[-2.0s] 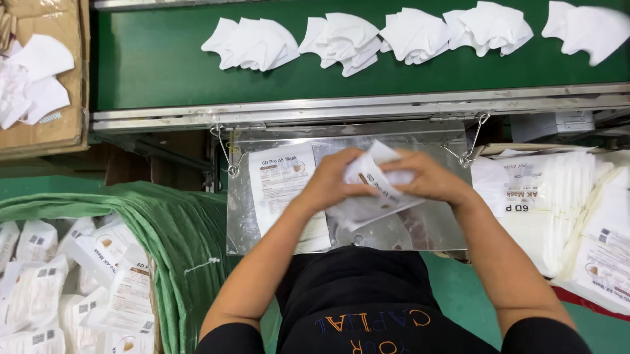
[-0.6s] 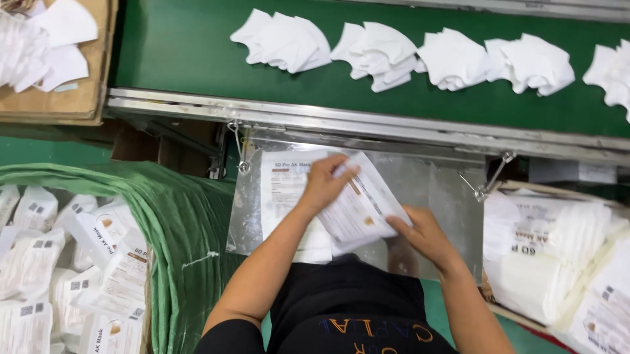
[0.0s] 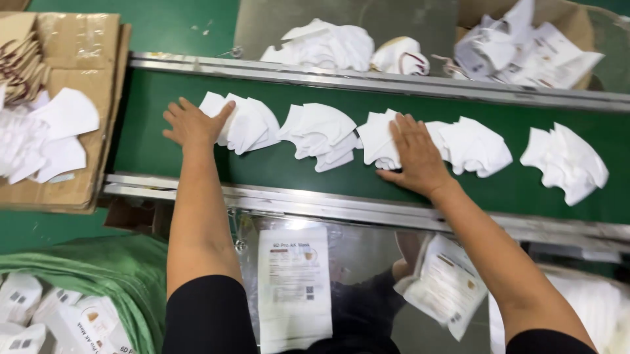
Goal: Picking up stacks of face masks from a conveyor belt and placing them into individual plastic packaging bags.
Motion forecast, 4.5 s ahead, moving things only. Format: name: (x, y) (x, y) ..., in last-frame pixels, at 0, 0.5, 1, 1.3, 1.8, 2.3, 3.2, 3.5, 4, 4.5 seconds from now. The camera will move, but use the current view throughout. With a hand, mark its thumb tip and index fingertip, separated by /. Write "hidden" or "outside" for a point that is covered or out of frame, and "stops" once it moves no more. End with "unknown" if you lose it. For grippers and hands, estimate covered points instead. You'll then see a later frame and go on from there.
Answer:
stack of white face masks: (243, 123) (241, 127) (330, 140) (377, 158) (434, 178) (434, 188) (477, 320) (445, 326) (380, 339) (362, 349)
left hand: (236, 112)/(185, 107) (235, 122)/(207, 129) (305, 125)/(297, 117) (358, 158)/(331, 120) (393, 168)/(374, 108) (395, 194)/(392, 151) (293, 198)/(279, 175) (294, 217)/(289, 198) (360, 308)/(367, 266) (341, 308)/(350, 279)
right hand: (380, 173)/(392, 126) (303, 147)/(313, 112) (318, 169)/(332, 130) (423, 171)/(464, 134) (418, 199)/(451, 144) (392, 199)/(402, 151) (417, 218)/(405, 190) (376, 264)/(380, 250) (357, 320)/(372, 275) (343, 310)/(363, 274)

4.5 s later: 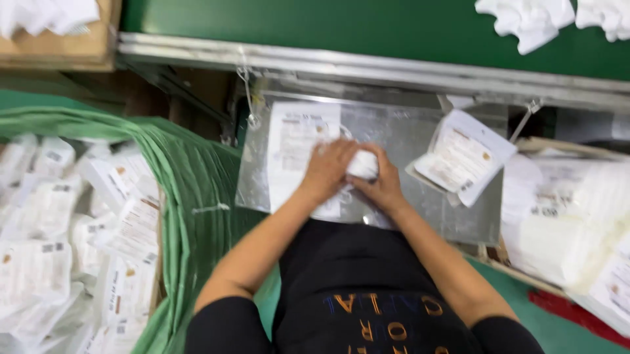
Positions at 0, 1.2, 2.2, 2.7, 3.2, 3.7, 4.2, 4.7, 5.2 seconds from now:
stack of white face masks: (363, 164) (374, 162) (381, 135) (421, 122) (393, 96) (404, 96) (390, 139) hidden hidden
printed plastic mask bag: (300, 152) (300, 152) (354, 179) (325, 143) (368, 148) (371, 154) (374, 178) (372, 177) (357, 179)
left hand: (348, 178)/(357, 144) (363, 171)/(372, 138) (358, 157)/(364, 147) (352, 142)/(353, 135) (391, 152)/(395, 145) (394, 141)/(394, 108) (389, 164)/(375, 139) (391, 153)/(387, 146) (361, 142)/(357, 140)
right hand: (349, 175)/(370, 140) (357, 179)/(380, 136) (374, 150)/(381, 118) (426, 131)/(433, 97) (392, 118)/(391, 88) (411, 129)/(395, 91) (399, 171)/(388, 150) (397, 171)/(386, 156) (360, 156)/(360, 143)

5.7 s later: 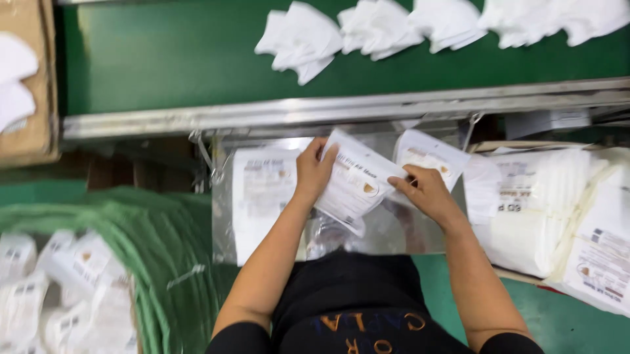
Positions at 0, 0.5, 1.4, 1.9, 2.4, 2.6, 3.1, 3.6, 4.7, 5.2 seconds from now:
printed plastic mask bag: (354, 182) (351, 196) stops
stack of white face masks: (299, 41) (299, 41) (227, 59) (244, 46) (282, 51) (289, 55) (319, 45) (321, 75) (310, 110) (375, 175)
printed plastic mask bag: (266, 197) (266, 197) (266, 197) (266, 197) (266, 197) (266, 197) (266, 197) (266, 197) (266, 197) (307, 195)
left hand: (337, 150)/(334, 147) (236, 63)/(198, 65) (244, 82)/(221, 74) (271, 73)/(260, 53) (310, 101)/(295, 48) (311, 96)/(297, 60) (253, 92)/(229, 78) (321, 95)/(289, 16) (257, 135)/(244, 132) (302, 206)/(306, 198)
right hand: (392, 181)/(396, 185) (450, 62)/(498, 8) (324, 52)/(328, 19) (290, 111)/(283, 46) (299, 98)/(294, 38) (302, 88)/(296, 47) (353, 12)/(339, 4) (324, 78)/(330, 61) (331, 114)/(331, 92) (352, 173)/(356, 151)

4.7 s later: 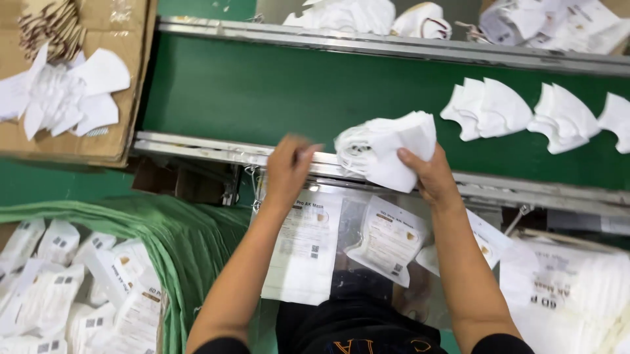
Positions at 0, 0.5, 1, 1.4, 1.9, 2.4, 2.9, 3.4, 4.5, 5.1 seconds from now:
stack of white face masks: (389, 149) (408, 213) (406, 208) (449, 240) (412, 201) (409, 222) (400, 238) hidden hidden hidden
printed plastic mask bag: (303, 246) (338, 215) (362, 239) (370, 259) (378, 235) (379, 255) (383, 256) (388, 266) (400, 227) (423, 228)
left hand: (320, 153)/(309, 147) (348, 236)/(356, 230) (378, 258)/(376, 242) (400, 264)/(410, 258) (401, 254)/(409, 249) (396, 248)/(388, 204) (397, 263)/(390, 233) (387, 245)/(386, 241) (391, 191)/(382, 184) (388, 205)/(382, 189)
right hand: (400, 152)/(403, 130) (403, 214)/(411, 193) (406, 220)/(417, 194) (461, 250)/(445, 210) (415, 228)/(412, 190) (421, 250)/(407, 212) (418, 259)/(407, 243) (413, 259)/(406, 252) (533, 268)/(539, 256) (527, 260)/(514, 244)

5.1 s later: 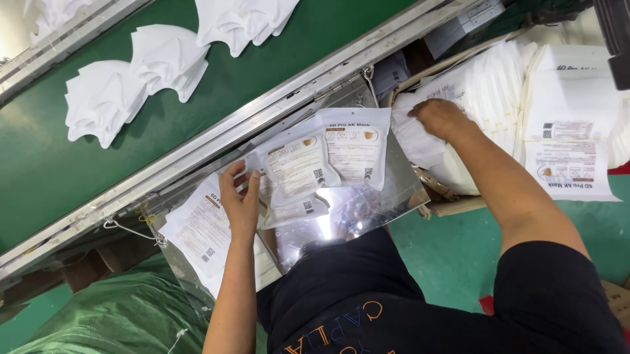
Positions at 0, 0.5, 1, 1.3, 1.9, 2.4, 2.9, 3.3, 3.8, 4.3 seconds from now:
small bunch of white face masks: (413, 128) (419, 127) (307, 153) (152, 146) hidden hidden hidden hidden hidden hidden
stack of white face masks: (104, 101) (104, 101) (104, 101) (104, 101) (15, 148) (1, 154) (13, 122) (63, 111) (71, 108) (59, 137)
left hand: (257, 174)/(244, 164) (251, 181)/(242, 173) (295, 141)/(311, 142) (127, 146)/(127, 138) (107, 142)/(44, 150) (109, 139)/(40, 142) (122, 102)/(85, 96) (188, 121)/(134, 78) (184, 123)/(137, 79) (174, 116)/(131, 92)
right hand: (425, 120)/(409, 113) (442, 110)/(424, 104) (340, 181)/(313, 169) (315, 88)/(314, 60) (225, 96)/(225, 35) (156, 142)/(130, 93) (157, 153)/(136, 104) (169, 134)/(125, 46) (172, 119)/(132, 60) (150, 114)/(133, 83)

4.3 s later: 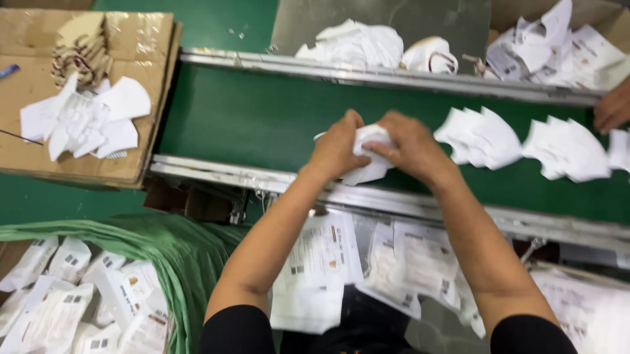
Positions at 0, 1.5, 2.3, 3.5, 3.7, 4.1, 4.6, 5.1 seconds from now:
stack of white face masks: (370, 152) (341, 310) (407, 232) (395, 256) (380, 236) (372, 233) (377, 227) (362, 253)
printed plastic mask bag: (323, 251) (323, 251) (319, 234) (341, 326) (355, 305) (328, 287) (327, 288) (342, 297)
left hand: (371, 158)/(361, 124) (334, 329)/(344, 292) (318, 228)/(308, 214) (360, 296)/(367, 290) (363, 294)/(368, 287) (361, 282)/(366, 276) (364, 297)/(366, 290) (355, 282)/(339, 239)
right hand: (369, 151)/(374, 123) (329, 325)/(343, 284) (421, 241)/(427, 220) (405, 264)/(393, 236) (398, 244)/(386, 226) (378, 272)/(361, 221) (381, 257)/(371, 219) (391, 290)/(378, 268)

